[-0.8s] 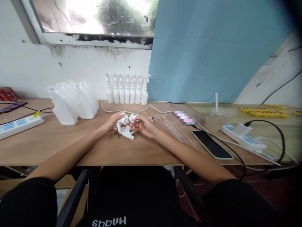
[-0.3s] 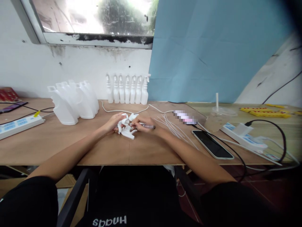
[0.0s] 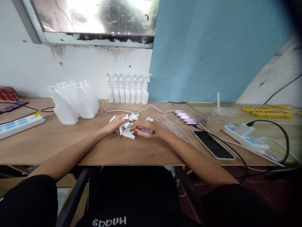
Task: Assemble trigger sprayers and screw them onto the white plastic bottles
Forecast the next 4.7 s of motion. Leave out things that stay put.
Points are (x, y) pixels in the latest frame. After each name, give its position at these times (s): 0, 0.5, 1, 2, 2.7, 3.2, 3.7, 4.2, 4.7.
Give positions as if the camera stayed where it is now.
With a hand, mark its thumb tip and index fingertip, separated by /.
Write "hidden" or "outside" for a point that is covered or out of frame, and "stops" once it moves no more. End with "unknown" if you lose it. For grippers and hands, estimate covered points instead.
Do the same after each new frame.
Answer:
white spray bottle with trigger: (110, 92) (110, 92) (110, 92) (110, 92) (110, 92) (113, 89) (113, 91) (111, 92) (140, 120)
dark pen-like tool: (146, 131) (143, 131) (149, 120) (158, 112) (158, 110) (158, 110) (157, 112) (158, 110) (154, 100)
left hand: (130, 119)/(127, 121) (125, 113)/(123, 121) (123, 108)/(122, 115) (116, 101)/(113, 99) (115, 85)/(109, 74) (111, 82)/(108, 71) (117, 80)/(109, 77) (114, 69)/(108, 72) (129, 77)/(126, 74)
right hand: (136, 130)/(133, 132) (133, 127)/(129, 127) (139, 116)/(136, 117) (149, 108)/(150, 117) (148, 107)/(148, 116) (148, 107)/(148, 117) (147, 108)/(148, 118) (148, 107)/(149, 117) (141, 99)/(137, 101)

